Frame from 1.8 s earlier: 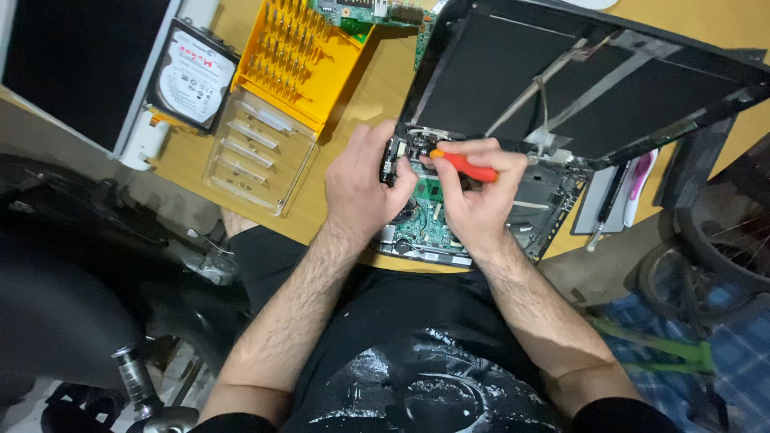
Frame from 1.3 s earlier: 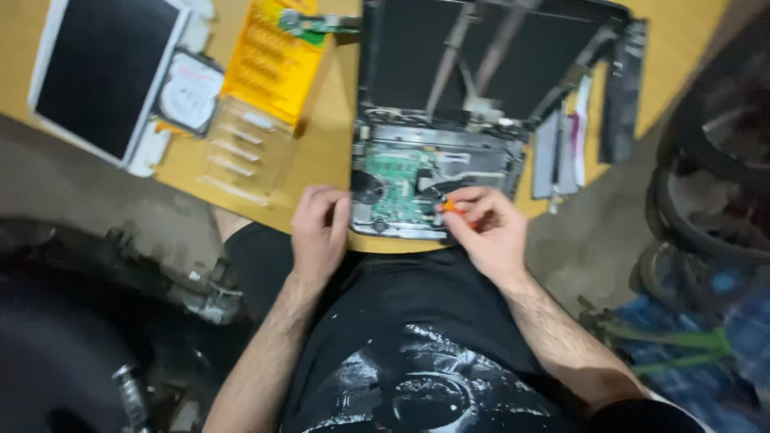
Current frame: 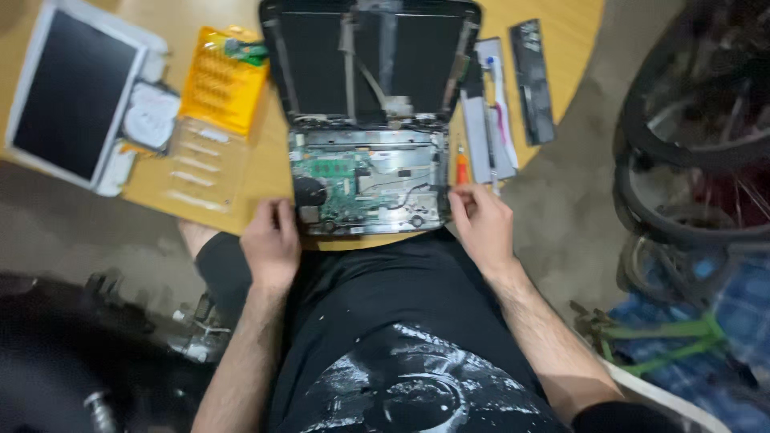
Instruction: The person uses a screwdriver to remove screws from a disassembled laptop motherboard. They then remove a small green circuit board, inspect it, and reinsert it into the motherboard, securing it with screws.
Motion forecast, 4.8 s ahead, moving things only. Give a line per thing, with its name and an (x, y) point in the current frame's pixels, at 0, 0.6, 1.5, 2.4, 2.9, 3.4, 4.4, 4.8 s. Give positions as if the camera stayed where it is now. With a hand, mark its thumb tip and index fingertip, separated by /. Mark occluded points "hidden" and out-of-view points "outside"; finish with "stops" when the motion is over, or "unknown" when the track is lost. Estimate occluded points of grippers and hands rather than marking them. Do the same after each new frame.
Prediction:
small green L-shaped circuit board: (247, 52) (247, 52) (247, 52) (209, 90) (273, 186) (317, 212) (396, 227) (401, 221)
left hand: (285, 203)/(285, 206) (296, 213)/(289, 232) (255, 119)/(253, 128) (210, 122)/(197, 100) (248, 205)/(224, 180) (290, 204)/(272, 181) (371, 248)/(368, 237) (370, 238)/(367, 213)
right hand: (451, 196)/(453, 193) (423, 214)/(426, 226) (307, 197)/(322, 207) (270, 169)/(269, 129) (312, 185)/(306, 171) (354, 219)/(353, 178) (429, 238)/(431, 221) (436, 232)/(447, 205)

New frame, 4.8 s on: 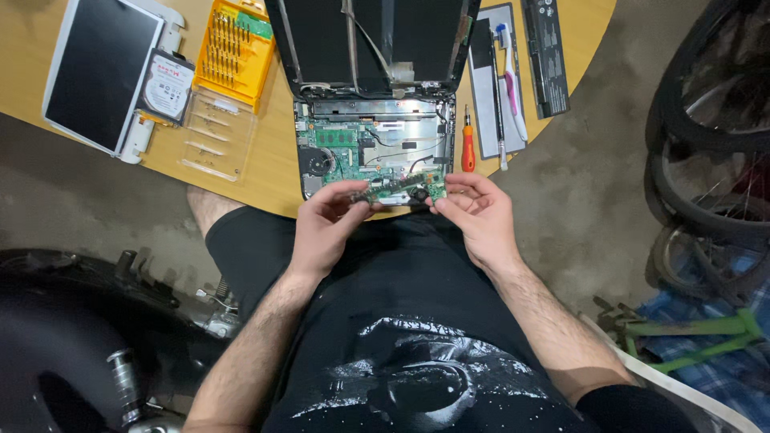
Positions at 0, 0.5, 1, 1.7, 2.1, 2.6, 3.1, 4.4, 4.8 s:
small green L-shaped circuit board: (399, 190) (413, 188) (424, 185) (460, 188) (481, 171) (470, 195) (424, 200) (402, 195) (402, 200)
left hand: (368, 206)/(365, 181) (383, 192)/(373, 162) (391, 188)/(394, 149) (420, 209)/(416, 205) (425, 155)/(423, 152) (432, 164)/(426, 160) (416, 167)/(418, 170) (406, 174)/(407, 178) (403, 181)/(409, 184)
right hand: (436, 203)/(448, 176) (447, 193)/(453, 184) (430, 214)/(434, 177) (443, 192)/(444, 185) (468, 180)/(470, 171) (448, 180)/(453, 178) (443, 174)/(435, 177) (423, 175)/(419, 180) (422, 177)/(419, 181)

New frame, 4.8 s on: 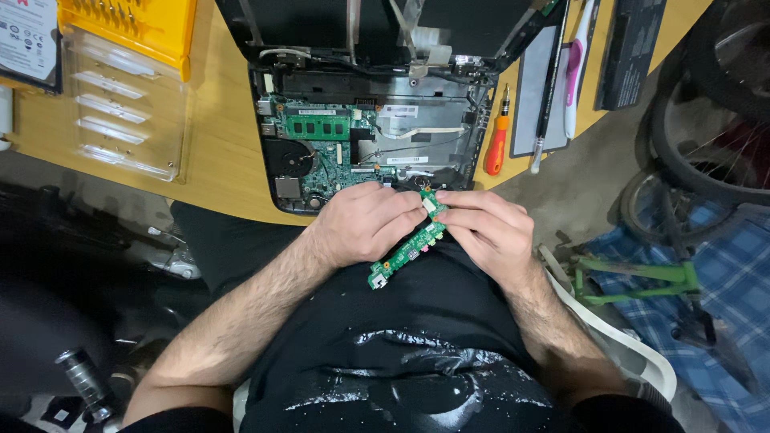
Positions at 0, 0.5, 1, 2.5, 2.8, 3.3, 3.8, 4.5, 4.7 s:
small green L-shaped circuit board: (414, 244) (416, 245) (420, 233) (434, 238) (434, 238) (435, 237) (432, 236) (452, 246) (466, 187)
left hand: (416, 219)/(421, 213) (424, 210)/(431, 198) (419, 193)/(421, 183) (418, 180)/(414, 182) (421, 181)/(416, 182) (425, 183)/(423, 180) (420, 179)/(419, 181) (455, 256)/(464, 251) (473, 201)/(457, 189)
right hand: (441, 209)/(437, 218) (447, 206)/(444, 209) (435, 196)/(436, 182) (446, 192)/(443, 193) (448, 193)/(444, 192) (448, 192)/(446, 191) (447, 190)/(446, 187) (472, 196)/(453, 197) (476, 204)/(467, 191)

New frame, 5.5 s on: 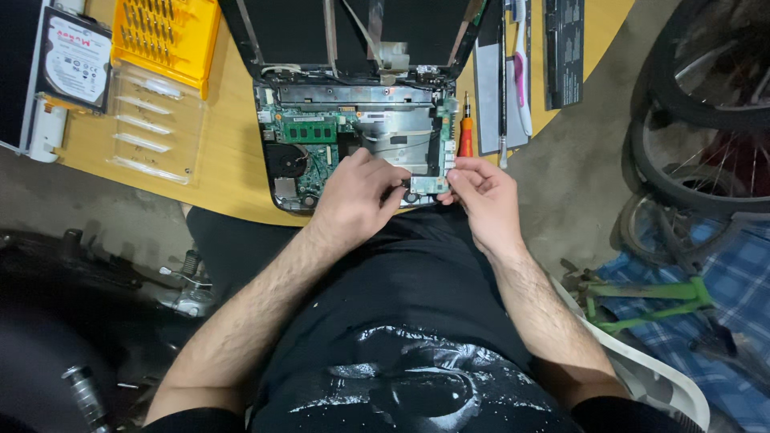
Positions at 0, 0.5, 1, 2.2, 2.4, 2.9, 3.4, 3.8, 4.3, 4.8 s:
small green L-shaped circuit board: (446, 154) (453, 183) (451, 205) (450, 149) (446, 137) (444, 132) (434, 128) (431, 135) (434, 134) (429, 140)
left hand: (404, 190)/(405, 181) (409, 194)/(408, 181) (413, 196)/(410, 189) (403, 164)/(391, 174) (402, 185)/(391, 194) (403, 172)/(398, 180) (425, 204)/(406, 199) (418, 185)/(403, 190) (425, 191)/(415, 194) (414, 219)/(419, 197)
right hand: (453, 174)/(452, 163) (444, 186)/(447, 175) (435, 202)/(441, 195) (449, 184)/(471, 149) (446, 173)/(464, 134) (439, 168)/(439, 152) (437, 166)/(439, 138) (441, 167)/(453, 120) (445, 166)/(447, 121) (441, 175)/(433, 157)

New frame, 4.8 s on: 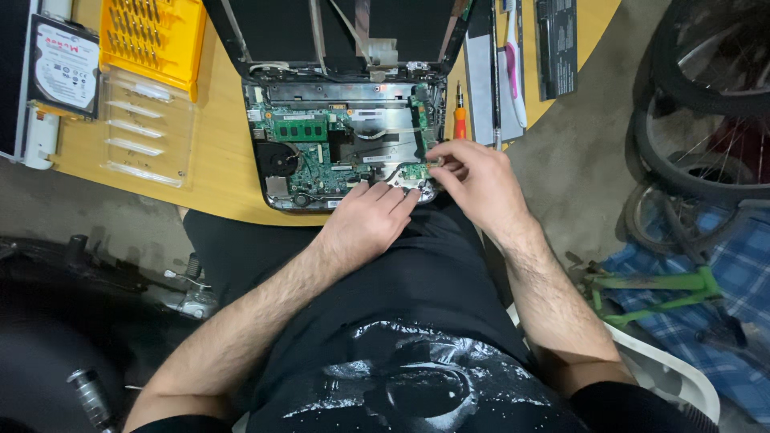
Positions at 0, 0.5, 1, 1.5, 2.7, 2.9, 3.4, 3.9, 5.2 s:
small green L-shaped circuit board: (422, 135) (428, 137) (432, 136) (431, 136) (432, 137) (432, 137) (432, 135) (431, 128) (437, 128)
left hand: (411, 216)/(415, 193) (413, 219)/(416, 196) (402, 175)/(395, 169) (400, 166)/(387, 171) (392, 175)/(390, 164) (397, 168)/(390, 169) (402, 169)/(393, 167) (420, 188)/(423, 164) (423, 135)/(426, 113)
right hand: (436, 170)/(427, 152) (426, 176)/(423, 153) (429, 177)/(423, 154) (428, 178)/(423, 155) (428, 178)/(429, 139) stops

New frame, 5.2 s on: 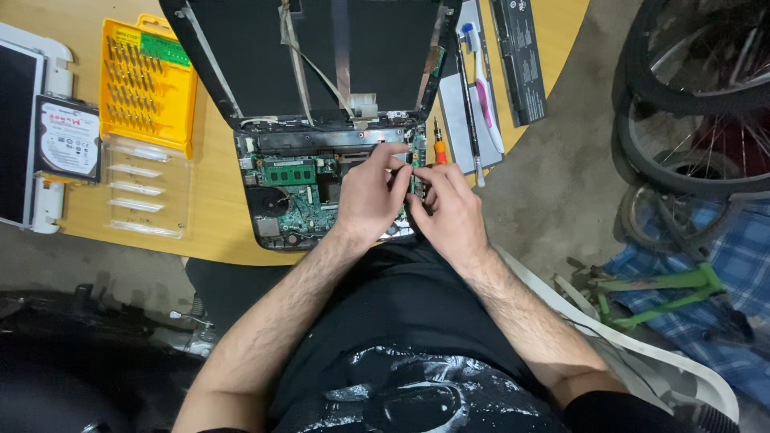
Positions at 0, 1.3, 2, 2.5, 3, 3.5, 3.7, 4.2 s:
left hand: (405, 170)/(406, 149) (407, 170)/(410, 132) (409, 166)/(410, 136) (411, 163)/(411, 135) (411, 162)/(407, 140) (415, 157)/(399, 147) (407, 158)/(395, 154) (414, 184)/(403, 168)
right hand: (413, 195)/(416, 172) (414, 215)/(412, 172) (413, 212)/(409, 186) (415, 210)/(413, 187) (414, 210)/(413, 195) (416, 212)/(414, 198) (418, 212)/(421, 188) (416, 214)/(429, 182)

